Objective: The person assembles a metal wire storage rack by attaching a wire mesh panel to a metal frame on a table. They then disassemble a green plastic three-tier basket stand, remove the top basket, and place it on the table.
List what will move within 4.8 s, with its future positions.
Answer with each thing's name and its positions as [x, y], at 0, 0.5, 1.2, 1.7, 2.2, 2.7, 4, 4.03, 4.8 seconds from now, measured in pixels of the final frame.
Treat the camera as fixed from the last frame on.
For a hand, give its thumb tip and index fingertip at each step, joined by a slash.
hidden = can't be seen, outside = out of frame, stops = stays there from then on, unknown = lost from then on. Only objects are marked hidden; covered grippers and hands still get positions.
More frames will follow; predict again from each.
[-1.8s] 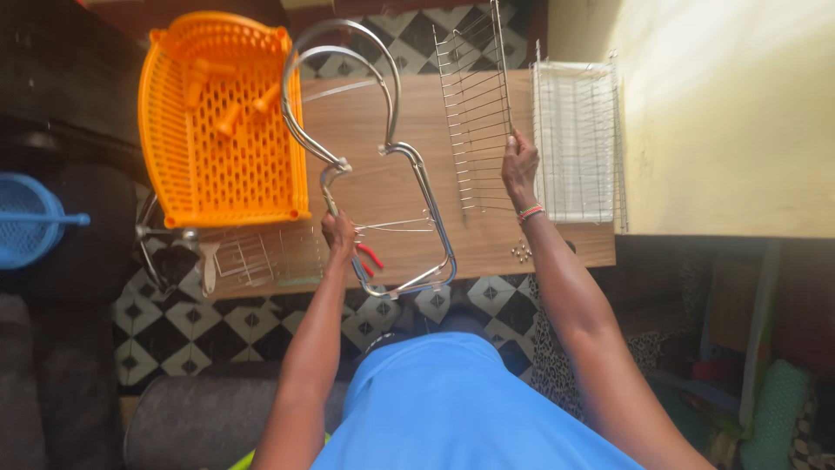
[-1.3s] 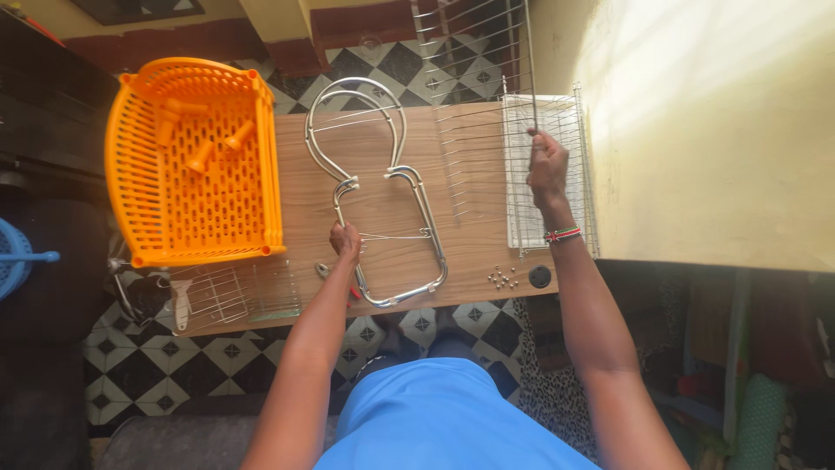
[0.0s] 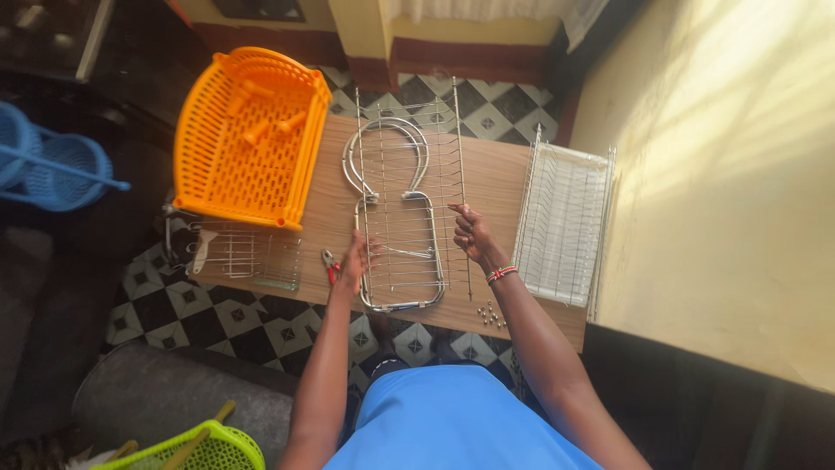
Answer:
chrome wire plate rack: [412, 193] [385, 163] [462, 178] [579, 201] [578, 211] [570, 220] [548, 206] [549, 207] [536, 215]
chrome wire basket shelf: [565, 225] [565, 225] [565, 225] [565, 225] [565, 225] [565, 225] [547, 211] [548, 211] [534, 219]
white plastic drip tray: [561, 226] [561, 226] [561, 226] [561, 226] [561, 226] [561, 226] [539, 208] [540, 209] [527, 215]
left hand: [356, 233]/[376, 237] [353, 255]/[367, 252] [438, 283]/[447, 275] [543, 263]/[544, 266] [551, 250]/[539, 240] [547, 248]/[540, 247] [521, 239]/[494, 232] [514, 239]/[490, 231] [375, 292]/[353, 281]
right hand: [466, 205]/[449, 206] [458, 212]/[451, 194] [536, 300]/[530, 292] [615, 309]/[625, 299] [608, 290]/[632, 279] [604, 265]/[626, 265] [592, 250]/[600, 235] [586, 249]/[593, 233] [426, 285]/[431, 275]

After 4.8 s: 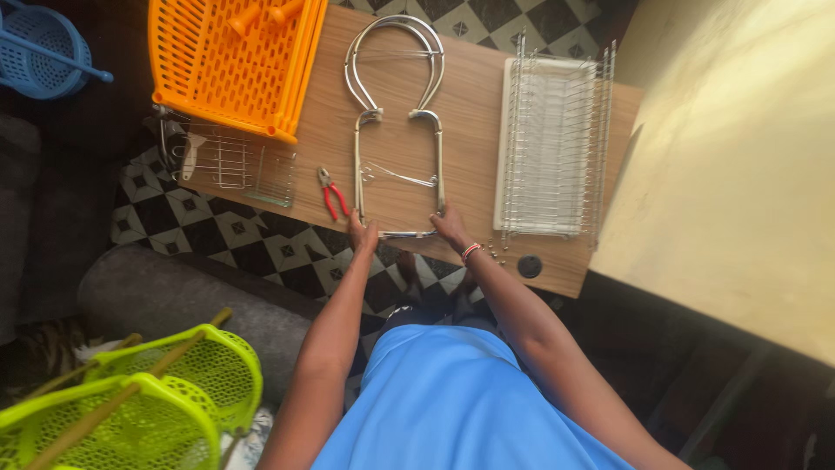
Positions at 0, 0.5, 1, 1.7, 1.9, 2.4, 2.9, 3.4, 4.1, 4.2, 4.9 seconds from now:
chrome keyhole-shaped side frame: [397, 128] [408, 126] [415, 104] [444, 13] [453, 13] [456, 24] [454, 19] [411, 3] outside outside outside
left hand: [376, 216]/[353, 203] [360, 202]/[357, 194] [354, 189]/[353, 177] [376, 149]/[392, 172] [384, 154]/[399, 177] [397, 175]/[413, 199] [395, 180]/[407, 204] [376, 152]/[386, 145] [355, 23]/[381, 69] [361, 24]/[385, 71] [307, 52]/[329, 86]
right hand: [431, 213]/[437, 203] [436, 205]/[440, 194] [454, 177]/[442, 185] [529, 144]/[512, 154] [542, 162]/[523, 162] [551, 169]/[532, 161] [525, 162]/[507, 158] [495, 112]/[490, 121] [552, 83]/[561, 21] [548, 94]/[561, 29] [466, 10]/[444, 43]

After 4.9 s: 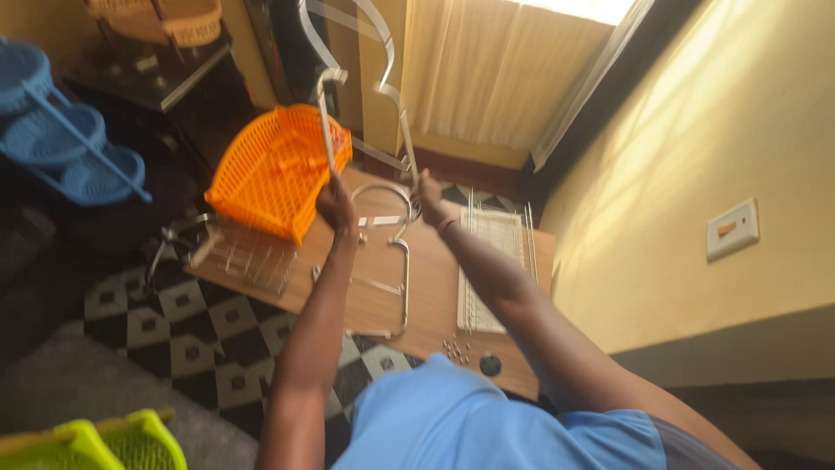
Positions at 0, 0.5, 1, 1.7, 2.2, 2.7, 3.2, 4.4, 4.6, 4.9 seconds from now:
chrome keyhole-shaped side frame: [360, 104] [321, 117] [387, 105] [525, 225] [532, 255] stops
left hand: [331, 168]/[338, 192] [300, 198]/[318, 216] [351, 201]/[364, 216] [488, 278]/[486, 282] [503, 300]/[491, 293] [498, 309]/[481, 291] [500, 311]/[484, 298] [507, 324]/[503, 311] [512, 318]/[499, 306] [508, 307]/[500, 284]
right hand: [425, 165]/[411, 182] [397, 166]/[395, 184] [447, 199]/[449, 181] [558, 303]/[561, 302] [569, 315]/[573, 312] [561, 322]/[581, 308] stops

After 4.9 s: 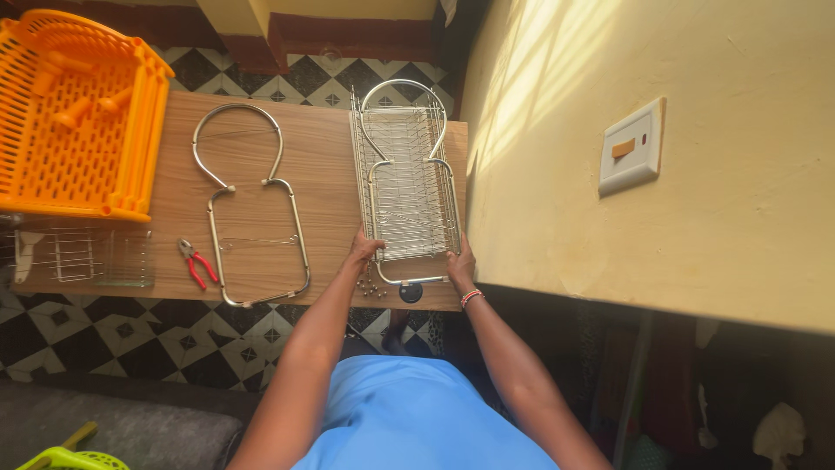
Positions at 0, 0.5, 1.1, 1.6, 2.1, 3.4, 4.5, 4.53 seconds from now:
chrome wire plate rack: [406, 181] [424, 180] stops
chrome keyhole-shaped side frame: [407, 175] [428, 176] [428, 175] [424, 175] [425, 168] [418, 171] stops
chrome wire basket shelf: [406, 185] [424, 183] stops
white plastic drip tray: [401, 184] [420, 182] stops
left hand: [387, 244]/[378, 218] [389, 238]/[386, 212] [385, 248]/[371, 225] [373, 242]/[364, 232] [379, 254]/[360, 242] [360, 242]/[354, 234] [202, 288]/[199, 278] [202, 286]/[198, 276]
right hand: [450, 249]/[465, 228] [447, 257]/[468, 242] [454, 262]/[468, 242] [459, 251]/[467, 241] [464, 250]/[469, 239] [449, 245]/[456, 222] [282, 273]/[278, 263] [282, 272]/[279, 260]

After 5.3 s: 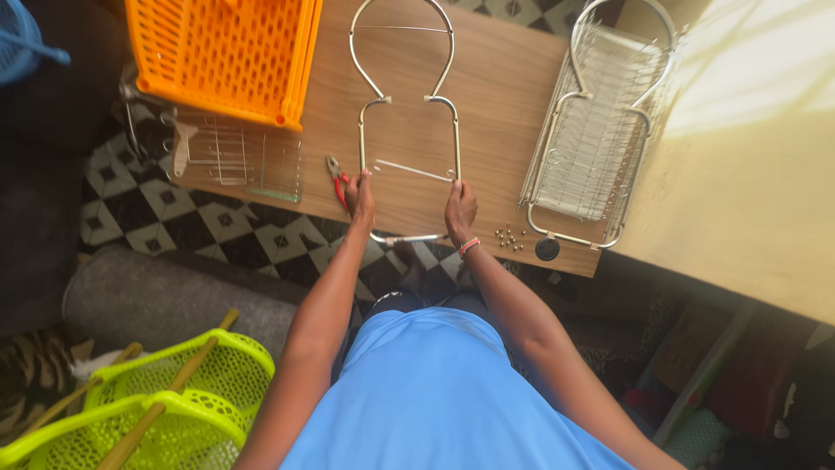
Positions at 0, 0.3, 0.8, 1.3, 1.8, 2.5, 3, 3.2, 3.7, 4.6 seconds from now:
chrome keyhole-shaped side frame: [407, 115] [425, 100] [549, 113] [642, 130] [644, 129] [656, 124] stops
left hand: [366, 170]/[369, 179] [381, 164]/[383, 172] [479, 176]/[480, 159] [565, 188]/[558, 164] [565, 196]/[562, 170] [565, 225]/[539, 201] [566, 235]/[557, 220] [549, 225]/[539, 210] [559, 222]/[544, 223] [570, 226]/[567, 229]
right hand: [457, 181]/[453, 187] [479, 181]/[474, 182] [570, 208]/[581, 196] [651, 215]/[662, 208] [648, 229]/[655, 210] [654, 237]/[664, 230] [630, 244]/[630, 239] [644, 247]/[652, 239] [644, 233]/[666, 225] [639, 236]/[643, 237]

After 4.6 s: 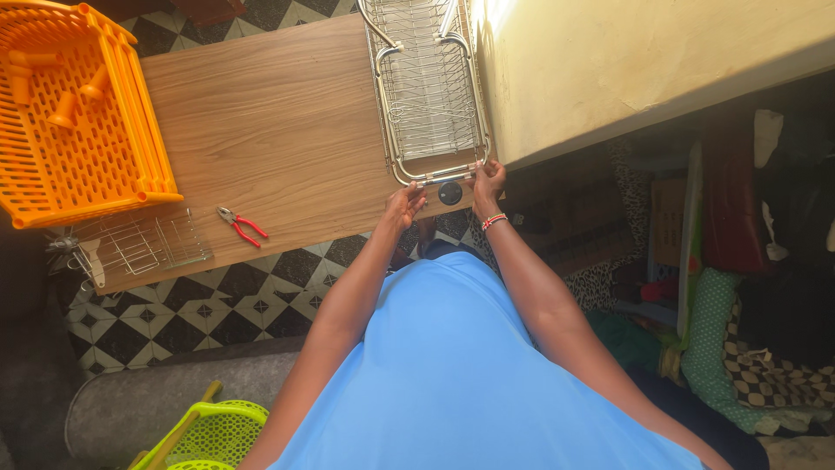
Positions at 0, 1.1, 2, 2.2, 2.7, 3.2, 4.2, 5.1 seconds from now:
chrome wire plate rack: [424, 73] [424, 73] [424, 73] [424, 73] [424, 73] [424, 73] [407, 68] [398, 68]
chrome keyhole-shaped side frame: [423, 61] [423, 61] [423, 61] [423, 61] [423, 61] [423, 61] [409, 60] [398, 60]
chrome keyhole-shaped side frame: [421, 59] [418, 56] [419, 58] [416, 56] [417, 57] [421, 55] [407, 47] [395, 43]
chrome wire basket shelf: [424, 78] [424, 78] [424, 78] [424, 78] [424, 78] [424, 78] [408, 74] [399, 74]
white plastic drip tray: [423, 77] [423, 77] [423, 77] [423, 77] [423, 77] [423, 77] [405, 74] [398, 77]
left hand: [415, 180]/[418, 183] [421, 177]/[418, 181] [425, 177]/[423, 178] [426, 177]/[423, 179] [428, 175]/[423, 179] [407, 170]/[396, 180] [370, 103]/[366, 91] [362, 104]/[363, 95]
right hand: [478, 161]/[486, 159] [472, 159]/[475, 162] [471, 161]/[473, 165] [470, 162]/[473, 166] [470, 162]/[474, 166] [489, 154]/[488, 155] [450, 74]/[462, 76] [441, 64]/[428, 82]

